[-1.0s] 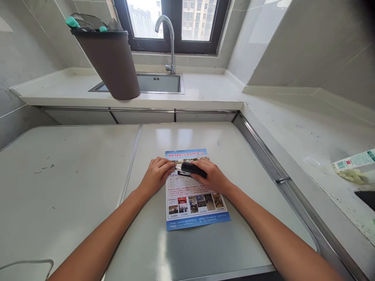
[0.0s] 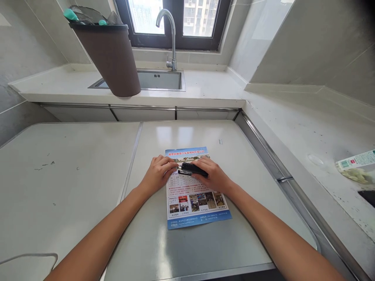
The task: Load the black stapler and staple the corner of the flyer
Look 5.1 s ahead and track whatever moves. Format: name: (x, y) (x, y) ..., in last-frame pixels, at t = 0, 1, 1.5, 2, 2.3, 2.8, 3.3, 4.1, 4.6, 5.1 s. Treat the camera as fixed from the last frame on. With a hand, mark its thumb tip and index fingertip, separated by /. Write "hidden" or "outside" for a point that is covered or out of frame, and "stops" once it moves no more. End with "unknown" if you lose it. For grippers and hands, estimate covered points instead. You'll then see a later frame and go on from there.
black stapler: (193, 169) (188, 181) (208, 155) (217, 150) (216, 156) (221, 162) (211, 164) (207, 165) (205, 165) (204, 166)
blue and white printed flyer: (194, 187) (194, 187) (195, 188) (191, 194) (187, 190) stops
left hand: (175, 169)/(179, 167) (180, 179)/(181, 173) (172, 167)/(171, 155) (165, 163)/(173, 162) (162, 161)/(167, 158) stops
right hand: (193, 174)/(188, 165) (190, 185)/(186, 177) (209, 158)/(208, 150) (217, 152)/(217, 146) (216, 158)/(213, 151) (221, 164)/(215, 158) (211, 166)/(201, 156) (209, 165)/(198, 158) (207, 165)/(196, 160) (207, 166)/(196, 162)

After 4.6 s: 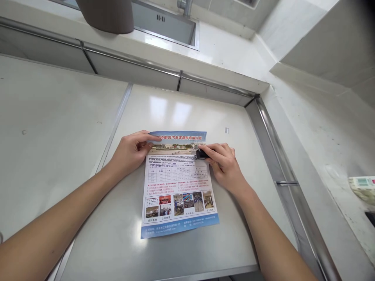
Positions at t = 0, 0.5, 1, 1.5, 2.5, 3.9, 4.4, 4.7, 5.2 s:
black stapler: (204, 155) (203, 155) (209, 155) (222, 146) (180, 168) (235, 171) (228, 166) (196, 158) (151, 153)
blue and white printed flyer: (178, 183) (178, 181) (178, 182) (180, 183) (180, 190) (235, 187) (227, 181) (195, 174) (147, 172)
left hand: (154, 144)/(161, 142) (155, 144)/(162, 141) (154, 143)/(162, 142) (153, 143)/(161, 141) (149, 137)/(155, 135) (127, 127)/(132, 130) (126, 128)/(130, 129) (96, 128)/(89, 135) (80, 129)/(74, 138)
right hand: (210, 156)/(198, 148) (209, 157)/(197, 149) (212, 165)/(194, 152) (225, 150)/(219, 137) (183, 173)/(179, 161) (231, 163)/(227, 156) (223, 140)/(222, 130) (197, 133)/(196, 122) (158, 132)/(146, 116)

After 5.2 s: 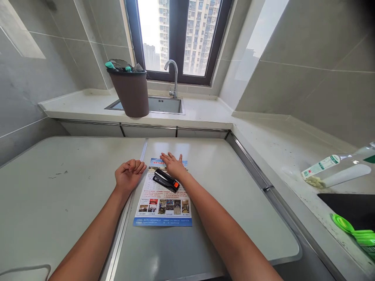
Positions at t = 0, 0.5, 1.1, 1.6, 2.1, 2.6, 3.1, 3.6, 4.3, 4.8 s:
black stapler: (166, 180) (162, 181) (162, 181) (162, 181) (162, 181) (162, 181) (162, 181) (162, 181) (159, 180) (179, 183)
blue and white printed flyer: (165, 194) (162, 192) (162, 192) (162, 192) (162, 192) (162, 192) (162, 192) (162, 192) (162, 192) (180, 197)
left hand: (134, 167)/(129, 173) (137, 166)/(130, 173) (138, 167)/(132, 173) (137, 164)/(132, 169) (141, 163)/(135, 169) (132, 187)/(136, 181) (133, 190)/(134, 182) (134, 190)/(136, 180) (135, 192)/(138, 184) (135, 191)/(139, 185)
right hand: (169, 166)/(160, 157) (180, 157)/(176, 157) (208, 175)/(206, 178) (208, 176)/(206, 179) (206, 176)/(203, 178) (206, 175)/(204, 177) (205, 175)/(203, 177) (205, 177)/(203, 178) (164, 189)/(163, 177) (185, 195)/(183, 183)

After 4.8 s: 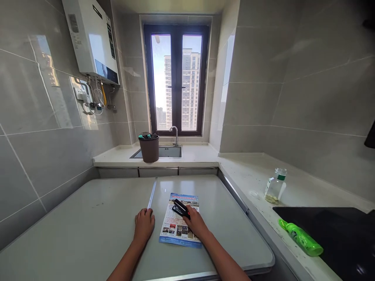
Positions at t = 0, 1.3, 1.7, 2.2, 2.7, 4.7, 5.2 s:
black stapler: (181, 209) (185, 216) (185, 215) (185, 216) (183, 215) (183, 218) (187, 216)
left hand: (150, 216)/(152, 213) (172, 221)/(175, 215) (172, 221)/(174, 215) (170, 218)/(171, 213) (170, 215)/(173, 215) (151, 211)/(147, 222) (156, 210)/(164, 207)
right hand: (186, 219)/(184, 210) (195, 210)/(197, 221) (194, 210)/(199, 221) (194, 210)/(197, 221) (192, 213)/(191, 209) (183, 220)/(184, 214) (176, 214)/(174, 210)

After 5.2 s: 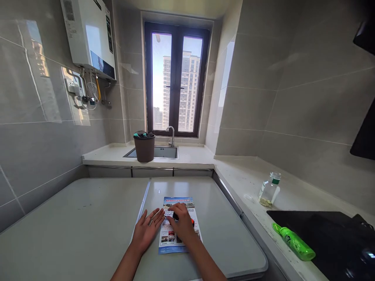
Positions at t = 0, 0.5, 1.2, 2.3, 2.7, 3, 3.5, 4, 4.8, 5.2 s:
blue and white printed flyer: (179, 225) (179, 225) (179, 225) (179, 225) (179, 225) (179, 225) (179, 225) (182, 222) (184, 215) (184, 215)
left hand: (148, 212)/(157, 209) (149, 212)/(158, 210) (147, 212)/(155, 208) (151, 209)/(153, 211) (161, 195)/(161, 190) (164, 198)/(164, 192) (163, 199)/(165, 197) (169, 198)/(170, 196) (171, 201)/(171, 200) (175, 209)/(176, 210)
right hand: (170, 216)/(168, 212) (152, 225)/(148, 223) (172, 201)/(170, 201) (201, 191)/(200, 193) (201, 192)/(199, 193) (203, 193)/(202, 194) (200, 200)/(199, 200) (186, 205)/(184, 205) (184, 216)/(178, 207) (182, 215)/(179, 204)

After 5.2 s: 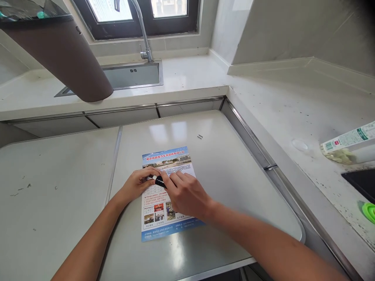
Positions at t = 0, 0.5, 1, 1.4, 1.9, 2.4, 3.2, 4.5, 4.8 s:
black stapler: (165, 183) (166, 182) (166, 180) (166, 179) (167, 180) (169, 185) (167, 175) (184, 160) (184, 161)
blue and white printed flyer: (171, 194) (171, 194) (171, 194) (171, 194) (171, 194) (171, 194) (168, 195) (169, 202) (169, 201)
left hand: (158, 179)/(160, 178) (157, 178)/(160, 176) (155, 177)/(158, 173) (155, 177)/(157, 172) (156, 179)/(159, 174) (153, 188)/(158, 184) (159, 173)/(158, 167) (152, 167)/(156, 163) (151, 167)/(156, 164)
right hand: (170, 188)/(162, 173) (169, 187)/(163, 173) (170, 185)/(164, 171) (169, 185)/(164, 171) (169, 185)/(164, 172) (175, 189)/(164, 178) (175, 179)/(167, 167) (187, 162)/(176, 155) (187, 162)/(175, 157)

